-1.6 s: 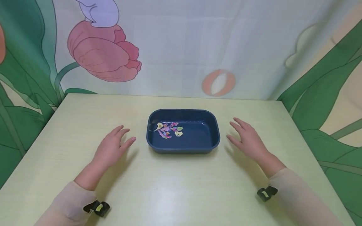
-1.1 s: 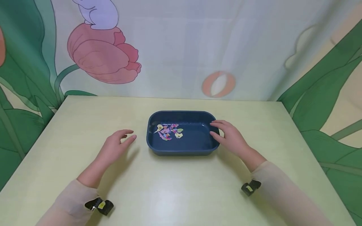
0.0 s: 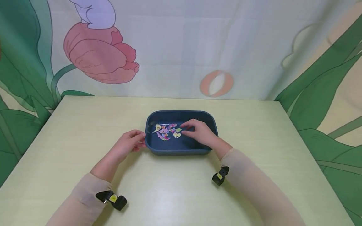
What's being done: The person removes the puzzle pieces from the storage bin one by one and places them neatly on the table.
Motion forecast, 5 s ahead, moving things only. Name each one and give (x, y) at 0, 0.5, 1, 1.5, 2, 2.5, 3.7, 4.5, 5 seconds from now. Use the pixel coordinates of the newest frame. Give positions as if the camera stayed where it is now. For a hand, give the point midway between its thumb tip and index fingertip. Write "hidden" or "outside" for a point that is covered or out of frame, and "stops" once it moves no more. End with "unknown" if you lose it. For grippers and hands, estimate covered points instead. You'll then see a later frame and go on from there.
cream-white puzzle piece: (177, 135) (177, 135) (177, 135) (175, 136) (174, 137) (172, 147) (175, 137) (177, 133) (191, 129)
right hand: (182, 128) (179, 133) (180, 134) (177, 134) (176, 135) (177, 136) (176, 136) (178, 133) (191, 130)

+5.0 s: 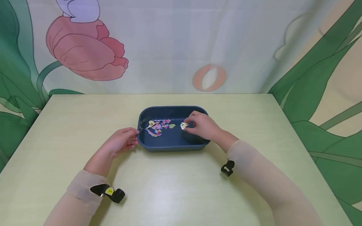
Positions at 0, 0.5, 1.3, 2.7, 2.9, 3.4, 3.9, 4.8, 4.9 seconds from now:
cream-white puzzle piece: (184, 126) (190, 124) (204, 120) (217, 116) (217, 116) (218, 118) stops
right hand: (184, 126) (190, 125) (201, 121) (214, 116) (214, 116) (214, 117) (214, 118) (197, 112) (194, 112)

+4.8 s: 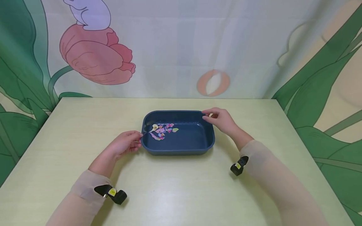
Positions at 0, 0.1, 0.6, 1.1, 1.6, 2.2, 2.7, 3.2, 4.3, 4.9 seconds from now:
green leaf-shaped puzzle piece: (175, 130) (175, 130) (175, 130) (175, 130) (175, 130) (175, 130) (174, 131) (174, 130) (179, 128) (189, 127)
right hand: (201, 115) (198, 116) (183, 118) (175, 120) (175, 127) (176, 130) (175, 131) (175, 130) (180, 129) (189, 127)

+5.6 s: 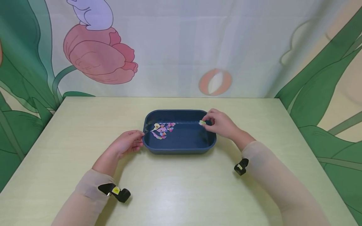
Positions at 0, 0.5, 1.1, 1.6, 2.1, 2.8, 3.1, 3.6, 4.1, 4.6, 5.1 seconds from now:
green leaf-shaped puzzle piece: (203, 123) (212, 122) (222, 122) (227, 123) (231, 124) (234, 125) stops
right hand: (201, 124) (210, 122) (220, 121) (225, 122) (229, 123) (231, 125) (231, 124) (225, 118) (209, 116) (193, 117) (182, 117)

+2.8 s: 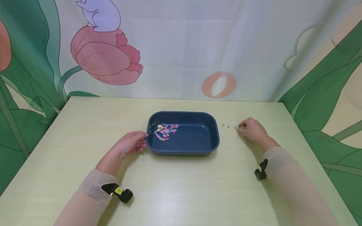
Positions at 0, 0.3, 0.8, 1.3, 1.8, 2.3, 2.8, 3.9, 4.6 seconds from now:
right hand: (234, 127) (234, 127) (228, 121) (212, 118) (197, 119) (185, 118) (177, 124) (174, 133) (171, 135)

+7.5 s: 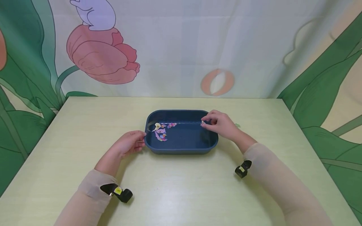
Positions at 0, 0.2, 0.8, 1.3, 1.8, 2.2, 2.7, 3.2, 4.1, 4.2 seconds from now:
small pink puzzle piece: (203, 122) (206, 122) (215, 122) (222, 123) (229, 124) (236, 124) (242, 125) (246, 125) stops
right hand: (201, 123) (203, 122) (211, 123) (218, 123) (224, 124) (231, 124) (236, 124) (240, 124) stops

